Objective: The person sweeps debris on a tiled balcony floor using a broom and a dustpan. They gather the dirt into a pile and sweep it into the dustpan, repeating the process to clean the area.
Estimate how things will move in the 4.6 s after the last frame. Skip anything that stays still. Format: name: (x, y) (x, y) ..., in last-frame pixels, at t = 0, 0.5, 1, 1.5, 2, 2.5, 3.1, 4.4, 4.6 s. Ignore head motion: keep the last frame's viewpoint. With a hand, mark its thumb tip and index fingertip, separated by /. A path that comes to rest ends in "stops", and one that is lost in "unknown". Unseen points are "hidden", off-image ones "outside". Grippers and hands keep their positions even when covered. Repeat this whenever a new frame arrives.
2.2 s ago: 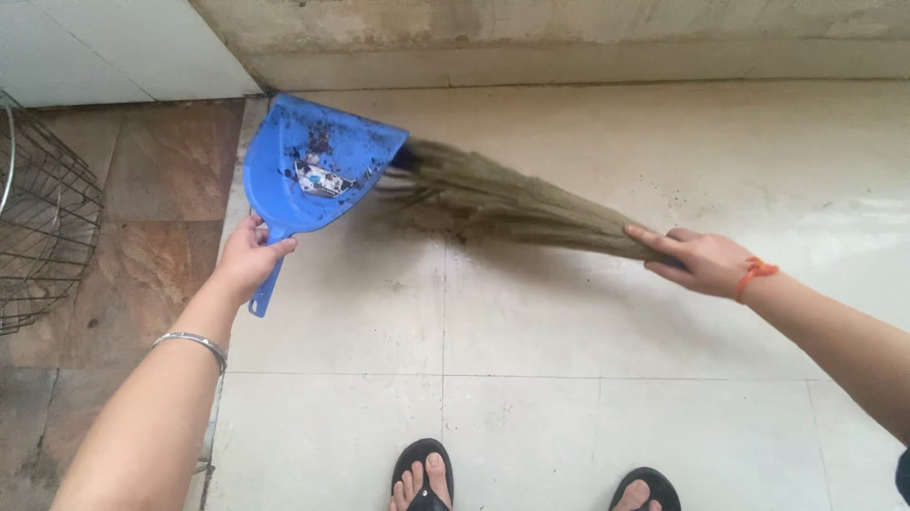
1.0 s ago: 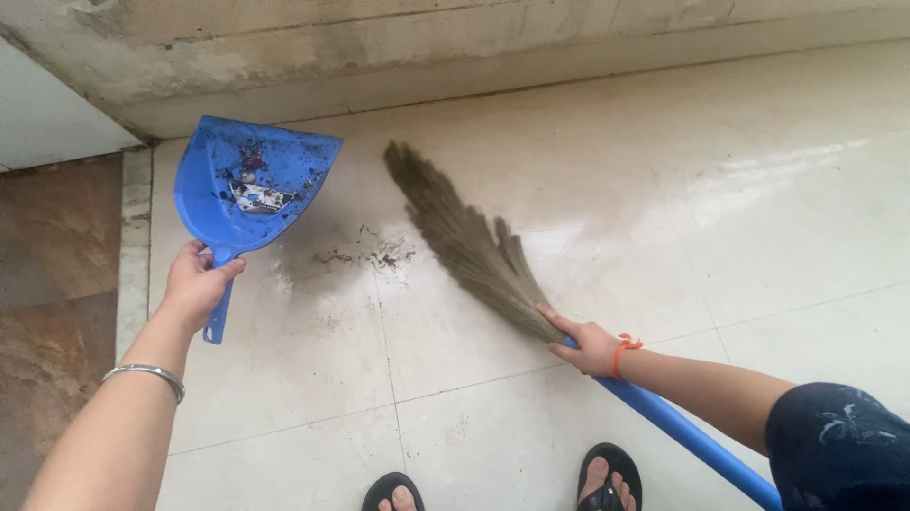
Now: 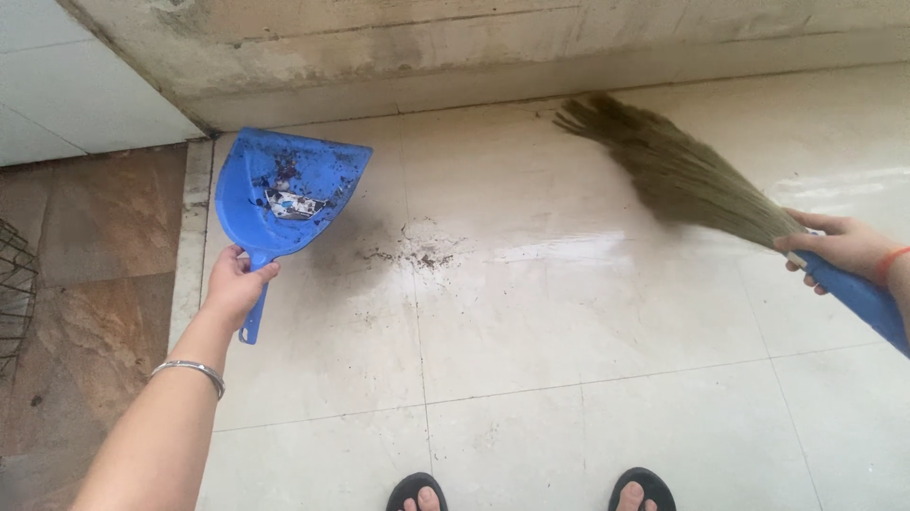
blue plastic dustpan: (286, 197) (277, 203) (255, 215) (231, 243) (206, 268) (171, 281) (201, 264) (175, 250) (187, 247)
grass broom with blue handle: (754, 217) (656, 198) (513, 229) (557, 210) (490, 241) (520, 213) (529, 275) (440, 432) (404, 376)
left hand: (276, 266)/(246, 245) (268, 272)/(238, 252) (247, 289)/(216, 267) (226, 315)/(193, 296) (199, 343)/(168, 324) (168, 361)/(133, 342) (182, 349)/(153, 327) (174, 331)/(147, 311) (183, 330)/(154, 309)
right hand: (772, 245)/(775, 215) (682, 218)/(674, 190) (546, 244)/(526, 212) (590, 241)/(573, 202) (550, 255)/(512, 237) (574, 230)/(563, 200) (587, 292)/(573, 263) (496, 436)/(499, 413) (452, 390)/(465, 374)

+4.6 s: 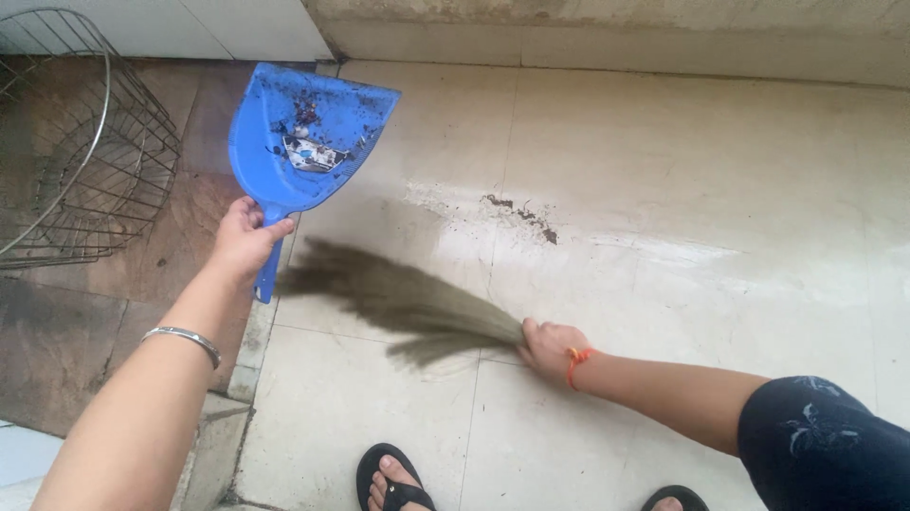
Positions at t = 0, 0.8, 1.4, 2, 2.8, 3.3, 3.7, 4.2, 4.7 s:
blue plastic dustpan: (303, 143) (383, 115) (427, 191) (478, 242) (478, 248) (473, 245) (435, 220) (388, 190) (381, 239)
grass broom with blue handle: (476, 322) (643, 330) (726, 223) (763, 313) (780, 310) (679, 343) (696, 345) (757, 324) (767, 285)
left hand: (287, 224)/(262, 197) (352, 190)/(332, 158) (380, 239)/(372, 206) (429, 279)/(425, 242) (434, 290)/(429, 257) (434, 289)/(425, 259) (420, 271)/(414, 259) (382, 250)/(376, 241) (364, 289)/(354, 271)
right hand: (522, 348)/(537, 337) (703, 350)/(715, 336) (777, 266)/(799, 256) (831, 364)/(851, 348) (850, 367)/(868, 345) (755, 386)/(753, 354) (784, 391)/(783, 356) (848, 371)/(853, 339) (848, 335)/(868, 307)

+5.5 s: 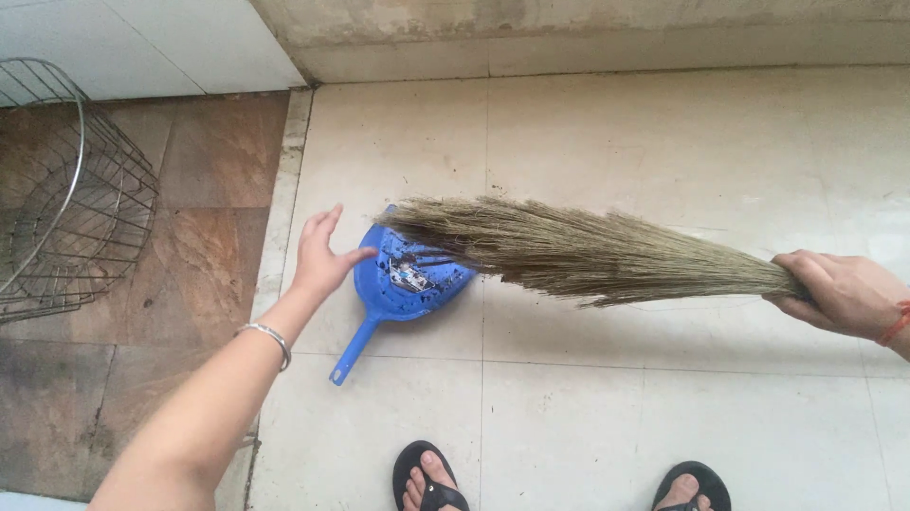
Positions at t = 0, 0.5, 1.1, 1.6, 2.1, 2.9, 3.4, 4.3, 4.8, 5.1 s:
blue plastic dustpan: (405, 274) (405, 274) (405, 274) (405, 274) (396, 309) (395, 298) (383, 331) (316, 221) (241, 211) (220, 232)
grass broom with blue handle: (682, 267) (712, 248) (732, 210) (713, 245) (719, 254) (627, 342) (624, 298) (616, 318) (609, 437) (562, 334)
left hand: (373, 257)/(336, 214) (361, 238)/(361, 231) (390, 285)/(369, 207) (375, 334)/(359, 314) (345, 371)/(348, 352) (369, 370)/(368, 360) (353, 404)/(353, 396) (336, 280)/(340, 284) (278, 274)/(285, 277) (264, 293)/(270, 296)
right hand: (774, 300)/(777, 264) (794, 284)/(805, 253) (807, 262)/(825, 240) (773, 291)/(786, 257) (766, 310)/(762, 262) (716, 374)/(673, 325) (683, 333)/(652, 291) (697, 365)/(661, 315) (685, 442)/(643, 423) (625, 346)/(593, 323)

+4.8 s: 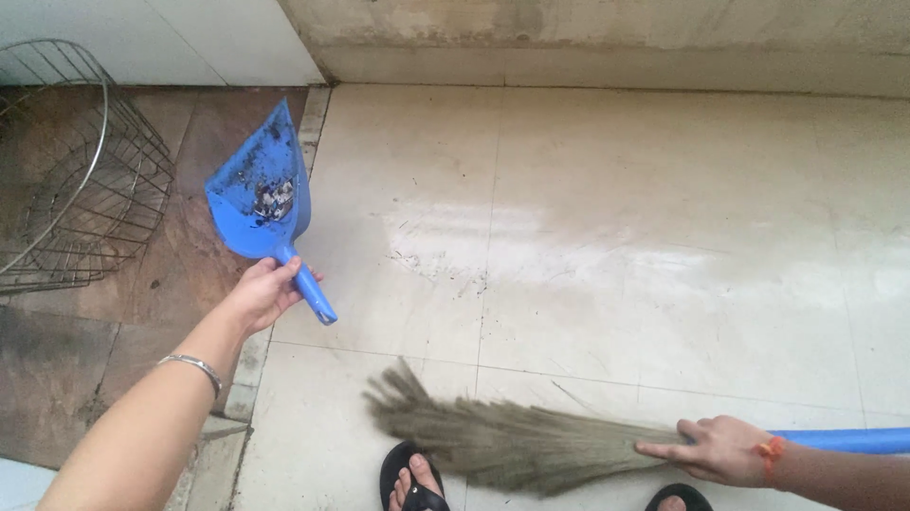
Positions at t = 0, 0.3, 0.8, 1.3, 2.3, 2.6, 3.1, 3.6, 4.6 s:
blue plastic dustpan: (264, 194) (243, 213) (238, 220) (220, 230) (283, 194) (311, 178) (348, 168) (361, 167) (251, 167)
grass broom with blue handle: (604, 447) (566, 340) (536, 243) (444, 332) (585, 333) (591, 244) (572, 177) (706, 225) (499, 233)
left hand: (294, 258)/(300, 261) (279, 275)/(284, 278) (283, 287)/(288, 286) (264, 294)/(269, 295) (310, 267)/(313, 267) (334, 256)/(336, 253) (357, 241)/(358, 237) (375, 237)/(372, 235) (300, 234)/(298, 233)
right hand: (682, 459)/(640, 436) (628, 357)/(597, 332) (579, 287)/(559, 250) (495, 340)/(454, 325) (652, 358)/(622, 329) (644, 271)/(623, 240) (610, 215)/(600, 175) (732, 257)/(737, 211) (510, 255)/(506, 222)

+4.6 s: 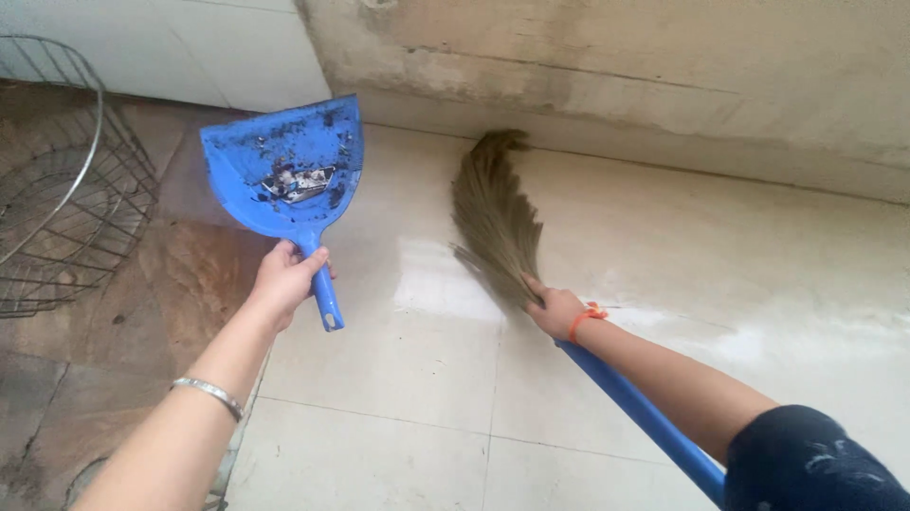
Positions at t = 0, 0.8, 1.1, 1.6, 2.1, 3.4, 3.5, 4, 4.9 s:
blue plastic dustpan: (289, 175) (182, 167) (211, 168) (192, 181) (127, 205) (343, 237) (374, 249) (442, 298) (461, 269)
grass broom with blue handle: (519, 281) (388, 218) (561, 224) (578, 253) (370, 225) (576, 270) (602, 285) (634, 352) (640, 334)
left hand: (325, 251)/(320, 250) (259, 243)/(260, 243) (274, 244)/(274, 243) (264, 249)/(265, 250) (213, 265)/(216, 266) (350, 305)/(351, 303) (371, 314)/(372, 312) (433, 344)/(431, 347) (428, 287)/(388, 247)
right hand: (528, 304)/(526, 270) (411, 238)/(397, 200) (621, 257)/(601, 218) (607, 282)/(602, 250) (395, 247)/(381, 213) (600, 303)/(594, 253) (625, 320)/(618, 269) (644, 381)/(661, 334) (657, 337)/(677, 290)

